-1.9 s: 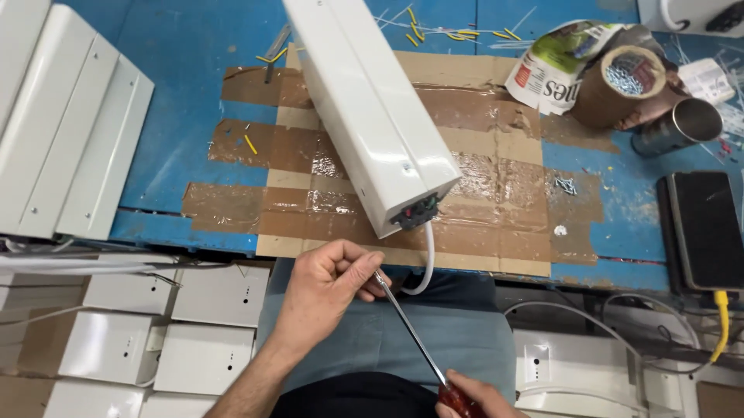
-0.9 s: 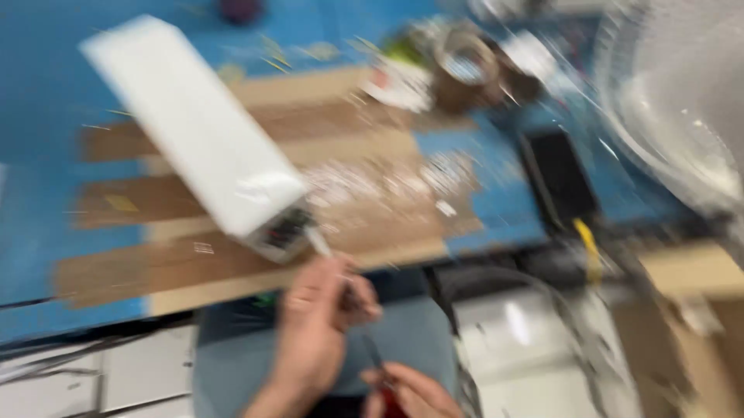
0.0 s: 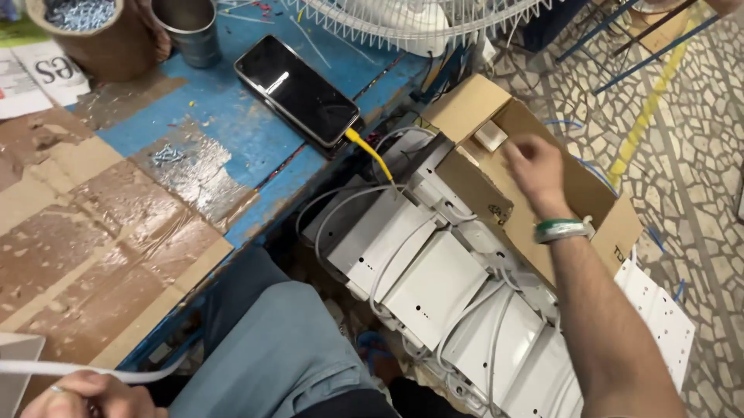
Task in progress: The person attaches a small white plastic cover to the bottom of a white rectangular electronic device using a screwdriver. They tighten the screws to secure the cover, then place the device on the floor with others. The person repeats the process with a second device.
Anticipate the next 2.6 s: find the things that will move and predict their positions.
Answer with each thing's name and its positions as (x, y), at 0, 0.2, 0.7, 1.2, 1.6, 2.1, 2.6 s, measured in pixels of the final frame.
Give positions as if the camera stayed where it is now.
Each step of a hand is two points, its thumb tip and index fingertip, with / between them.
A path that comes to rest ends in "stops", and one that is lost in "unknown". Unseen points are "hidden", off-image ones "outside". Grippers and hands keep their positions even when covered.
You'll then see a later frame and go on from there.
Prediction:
red-handled screwdriver: (93, 409) (88, 405) (76, 396) outside outside outside outside
small white plastic cover: hidden hidden hidden (553, 107) (288, 70) outside outside
small white plastic cover: hidden hidden hidden (564, 81) (258, 4) outside outside
small white plastic cover: hidden hidden hidden (522, 138) (289, 153) outside outside
left hand: (103, 380)/(86, 406) (103, 373)/(81, 384) (73, 368)/(84, 415) unknown
right hand: (505, 148)/(509, 147) (528, 224)/(542, 222) (536, 225)/(539, 216) (536, 131)/(547, 126) (234, 136)/(233, 110) outside (272, 415)/outside

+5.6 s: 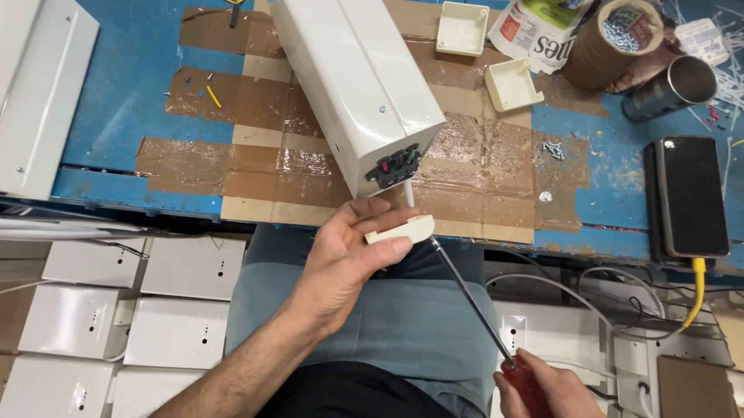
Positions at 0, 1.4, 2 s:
red-handled screwdriver: (488, 329) (495, 265) (493, 272)
small white plastic cover: (401, 231) (404, 166) (397, 167)
small metal screw: (434, 240) (443, 168) (442, 170)
left hand: (399, 242)/(389, 205) (387, 168)/(400, 162) (358, 177)/(392, 177)
right hand: (499, 379)/(513, 352) (523, 319)/(527, 303) (525, 330)/(530, 310)

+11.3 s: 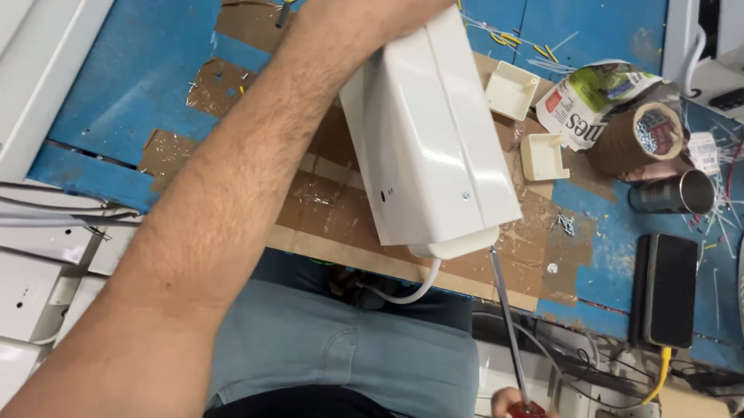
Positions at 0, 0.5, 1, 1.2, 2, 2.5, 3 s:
red-handled screwdriver: hidden (493, 359) (530, 399) (584, 351) (583, 340) (580, 354) (579, 355)
white rectangular electronic device: hidden (371, 128) (348, 126) (369, 111) (423, 110) stops
small white plastic cover: hidden (399, 237) (376, 230) (395, 237) (470, 260) stops

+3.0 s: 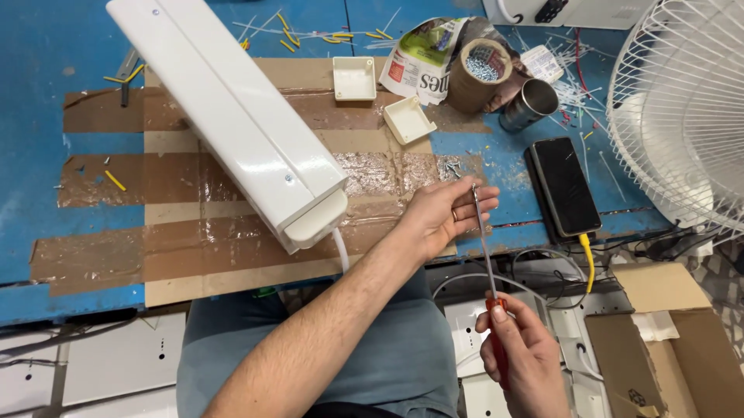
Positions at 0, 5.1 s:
red-handled screwdriver: (489, 269) (383, 323)
small metal screw: (474, 187) (329, 249)
left hand: (462, 175)/(476, 182) (285, 259)/(313, 266)
right hand: (501, 313)/(489, 298) (429, 380)/(440, 349)

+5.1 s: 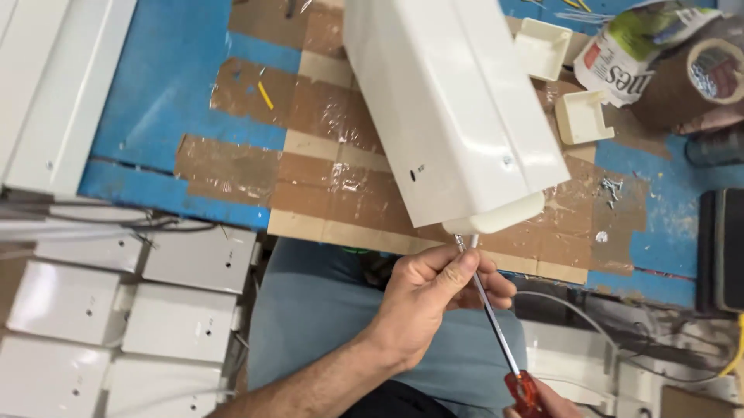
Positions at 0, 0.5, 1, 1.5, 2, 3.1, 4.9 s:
red-handled screwdriver: (500, 339) (474, 341) (474, 337) (477, 338) (473, 335) (466, 336) (510, 323)
small metal screw: (459, 240) (431, 244) (436, 240) (439, 238) hidden hidden hidden
left hand: (470, 257)/(495, 274) (477, 259)/(501, 274) (485, 254)/(505, 267) (486, 248)/(506, 263) (486, 249)/(504, 262) (483, 250)/(496, 264) (495, 250)/(506, 245)
right hand: (507, 403)/(524, 376) (483, 408)/(482, 384) (478, 403)/(474, 387) (496, 397)/(477, 385) (495, 384)/(480, 380) (474, 396)/(469, 382) (541, 391)/(522, 381)

